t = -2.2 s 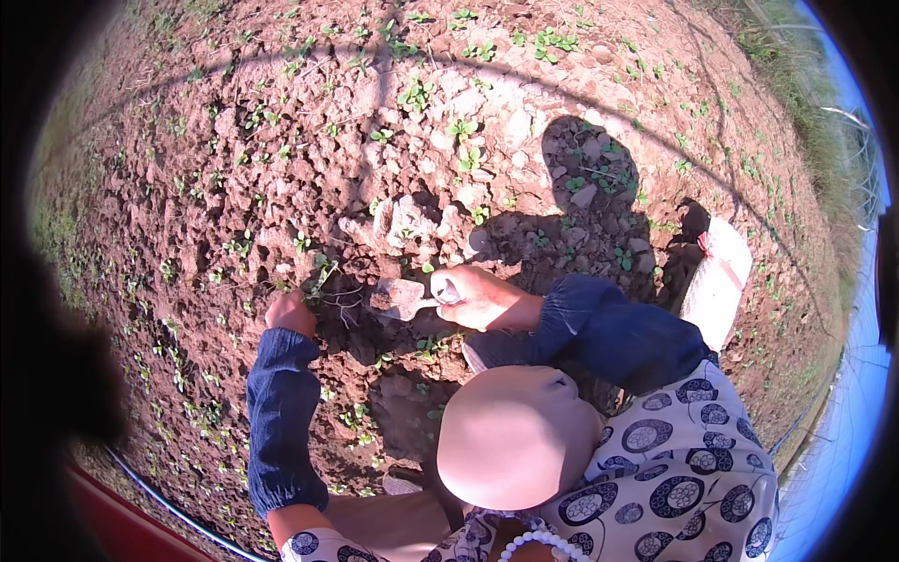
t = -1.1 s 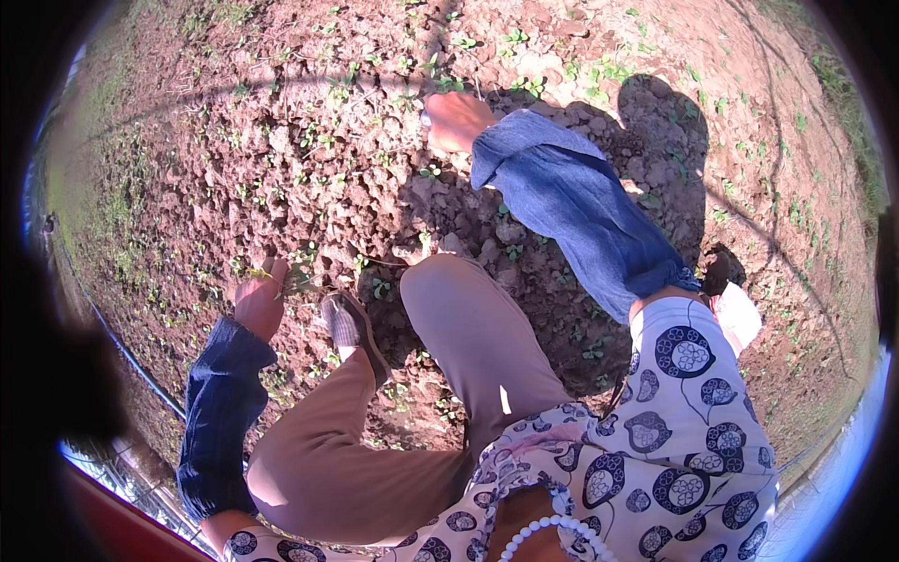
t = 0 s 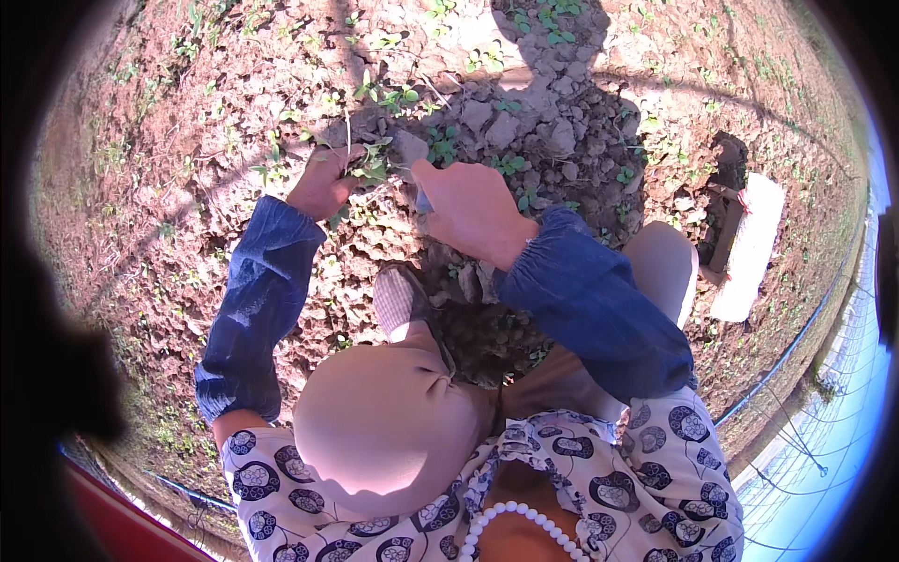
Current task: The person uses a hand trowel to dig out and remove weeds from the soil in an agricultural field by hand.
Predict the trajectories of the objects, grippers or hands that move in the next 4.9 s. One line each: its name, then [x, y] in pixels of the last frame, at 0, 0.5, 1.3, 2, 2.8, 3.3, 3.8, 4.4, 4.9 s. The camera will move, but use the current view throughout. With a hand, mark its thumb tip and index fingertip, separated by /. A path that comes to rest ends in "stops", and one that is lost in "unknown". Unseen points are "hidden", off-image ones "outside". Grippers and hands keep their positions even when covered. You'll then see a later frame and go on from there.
metal hand trowel: [414, 159] [421, 148] [424, 167] [391, 156] [462, 194] [440, 201] [324, 184] [344, 190] [304, 179]
bunch of green weeds with roots: [365, 163] [380, 115] [394, 124] [387, 102] [430, 119] [387, 177] [284, 171] [313, 188] [333, 231]
left hand: [366, 176]/[370, 156] [360, 119]/[368, 96] [381, 138]/[392, 113] [362, 101]/[362, 96] [411, 117]/[421, 102] [379, 176]/[382, 153] [278, 178]/[268, 170] [308, 209]/[298, 179] [324, 247]/[311, 213]
right hand: [438, 208]/[430, 180] [444, 165]/[441, 150] [432, 189]/[434, 174] [395, 195]/[395, 168] [479, 228]/[488, 221] [470, 237]/[475, 226] [362, 221]/[352, 198] [384, 223]/[376, 200] [352, 208]/[334, 190]

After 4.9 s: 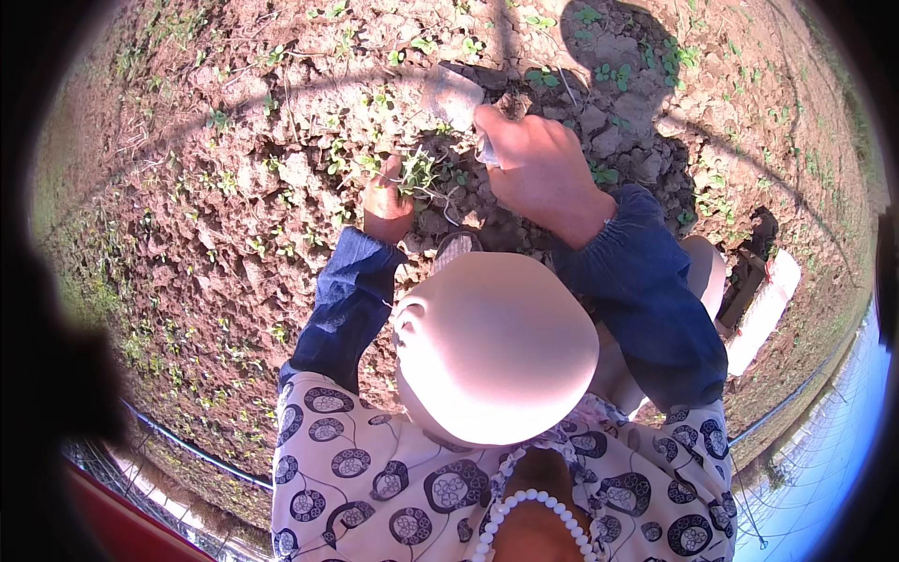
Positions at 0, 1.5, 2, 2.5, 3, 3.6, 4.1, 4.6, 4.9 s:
metal hand trowel: [462, 105] [447, 135] [403, 67] [346, 52] [367, 54] outside outside outside outside
bunch of green weeds with roots: [419, 176] [296, 132] [324, 133] [357, 79] [326, 48] [329, 63] [346, 64] [460, 16] [462, 11]
left hand: [402, 189]/[402, 150] [288, 156]/[292, 154] [301, 130]/[313, 105] [359, 68]/[371, 41] [329, 56]/[326, 40] [338, 74]/[333, 65] [345, 72]/[340, 71] [460, 24]/[451, 11] [461, 19]/[453, 4]
right hand: [499, 154]/[493, 128] [505, 184]/[516, 176] [453, 103]/[455, 88] [366, 65]/[371, 58] [403, 77]/[395, 65] outside outside outside [534, 2]/outside

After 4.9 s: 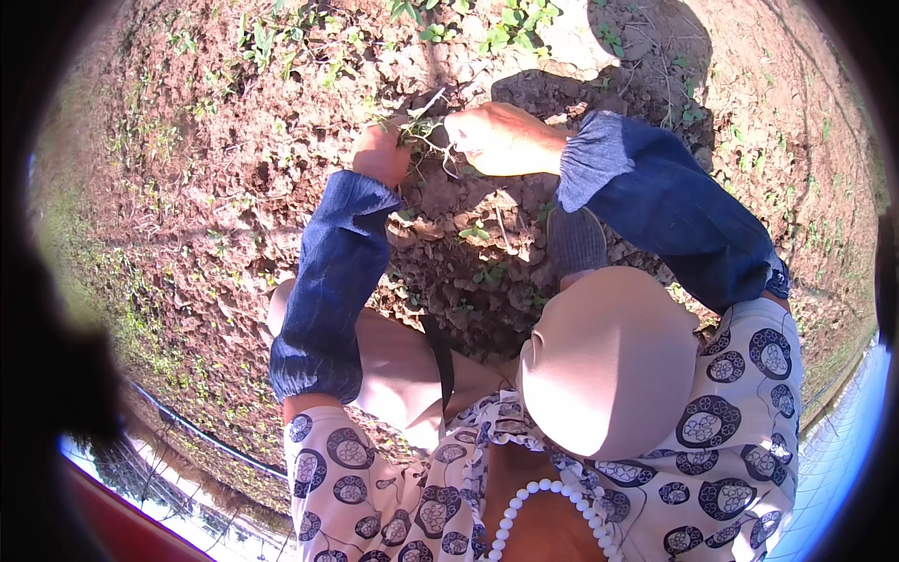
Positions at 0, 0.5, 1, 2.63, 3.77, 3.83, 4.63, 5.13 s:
metal hand trowel: [444, 135] [410, 96] [420, 105] [442, 55] [477, 77] [504, 83] [658, 115] [647, 112]
bunch of green weeds with roots: [413, 131] [368, 105] [386, 95] [338, 68] [406, 32] [431, 28] [514, 27] [502, 48]
left hand: [411, 143]/[404, 120] [378, 117]/[359, 109] [386, 107]/[374, 101] [348, 82]/[335, 86] [407, 53]/[393, 39] [437, 50]/[426, 25] [502, 43]/[497, 35] [489, 67]/[490, 48]
right hand: [468, 152]/[469, 142] [453, 107]/[440, 101] [450, 125]/[449, 118] [482, 82]/[462, 66] [487, 121]/[487, 103] [516, 132]/[515, 111] [680, 157]/[687, 154] [672, 159]/[680, 160]

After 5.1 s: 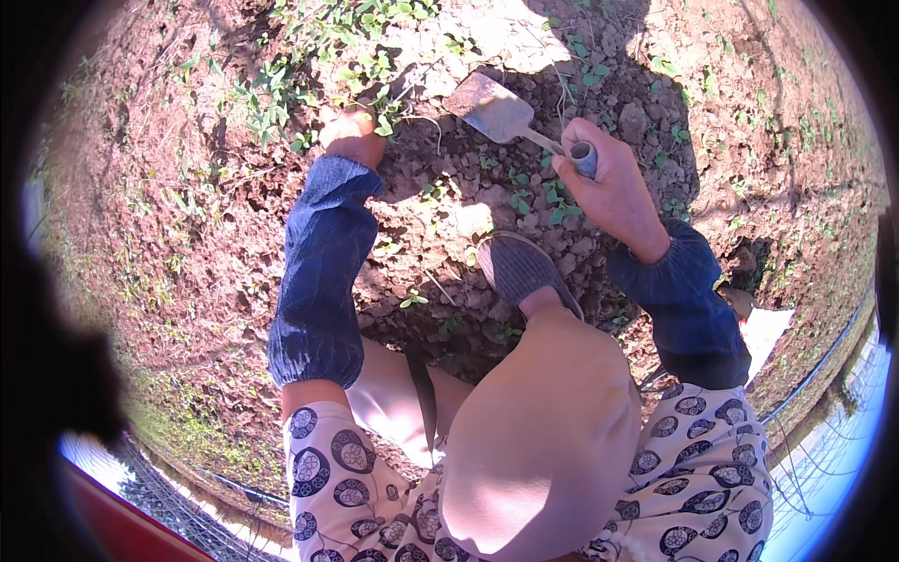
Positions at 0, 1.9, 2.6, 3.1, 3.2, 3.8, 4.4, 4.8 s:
metal hand trowel: [508, 119] [500, 113] [492, 106] [447, 87] [422, 86] [331, 76] [294, 76] [304, 76]
bunch of green weeds with roots: [377, 108] [381, 93] [388, 100] [382, 144] [358, 156] [278, 110] [280, 85] [279, 79]
left hand: [372, 135]/[366, 114] [379, 120]/[369, 106] [385, 116]/[372, 108] [373, 170]/[378, 158] [346, 175]/[352, 147] [283, 126]/[265, 122] [304, 102]/[285, 98] [307, 89]/[289, 87]
right hand: [561, 159]/[573, 153] [550, 154]/[555, 134] [550, 146]/[568, 146] [518, 121]/[528, 114] [492, 115]/[497, 105] [367, 89]/[361, 77] [301, 76]/[303, 62] [286, 83]/[290, 77]

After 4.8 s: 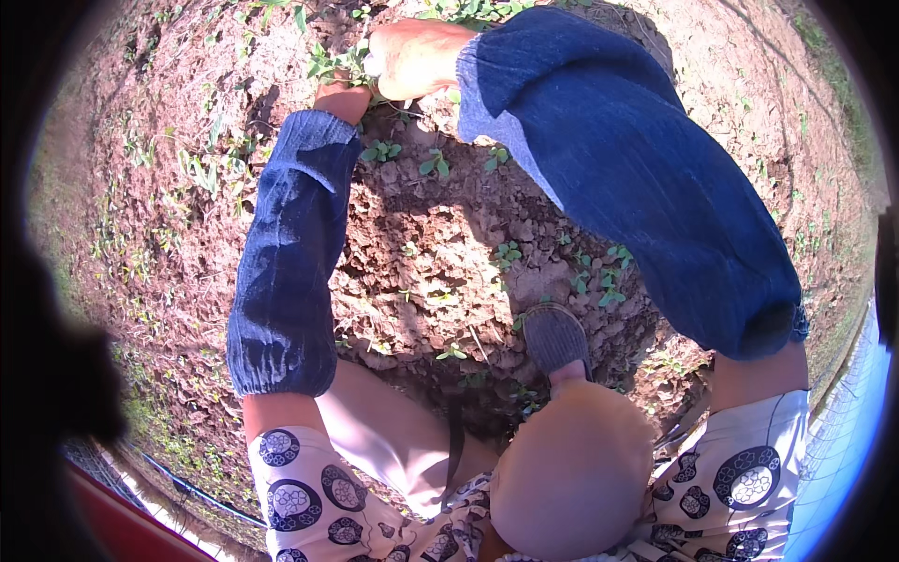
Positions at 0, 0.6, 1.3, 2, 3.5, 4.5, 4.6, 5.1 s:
metal hand trowel: [421, 83] [425, 88] [358, 71] [399, 130] [510, 122] [462, 59] [461, 54] [492, 81]
bunch of green weeds with roots: [351, 67] [290, 83] [342, 110] [312, 133] [340, 136] [370, 47] [369, 46] [378, 51]
left hand: [380, 91]/[357, 81] [301, 82]/[310, 89] [340, 132]/[333, 119] [324, 137]/[321, 118] [343, 149]/[338, 131] [390, 67]/[367, 53] [396, 62]/[370, 51] [396, 57]/[370, 57]
right hand: [396, 80]/[395, 75] [452, 101]/[445, 93] [384, 79]/[384, 86] [428, 133]/[431, 127] [543, 161]/[549, 144] [487, 77]/[478, 68] [487, 57]/[485, 51] [433, 92]/[433, 90]

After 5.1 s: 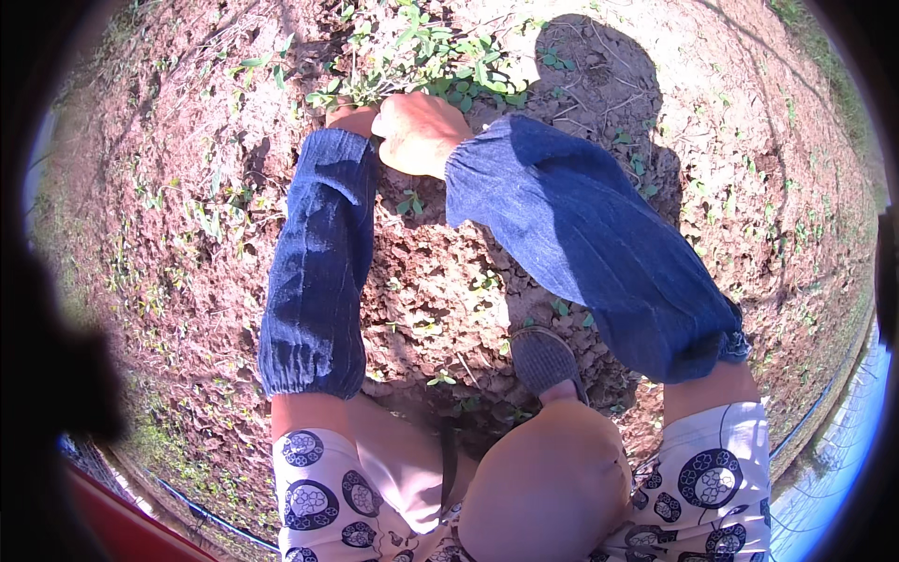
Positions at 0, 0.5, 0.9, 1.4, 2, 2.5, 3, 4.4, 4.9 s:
metal hand trowel: [446, 119] [478, 148] [576, 113] [547, 75] [553, 85] [528, 65] [546, 67] [594, 40] [599, 46]
bunch of green weeds with roots: [357, 93] [355, 146] [479, 116] [417, 48] [417, 50] [432, 49] [396, 24] [385, 106] [385, 88]
left hand: [373, 97]/[350, 98] [375, 148]/[362, 129] [459, 108]/[488, 73] [443, 83]/[416, 54] [446, 75]/[402, 57] [460, 81]/[412, 57] [421, 31]/[393, 40] [378, 98]/[413, 77] [377, 87]/[414, 77]
right hand: [397, 135]/[398, 132] [523, 189]/[515, 168] [597, 144]/[587, 134] [576, 103]/[572, 89] [579, 106]/[567, 95] [550, 76]/[551, 72] [568, 88]/[568, 80] [617, 96]/[628, 101] [616, 97]/[629, 101]

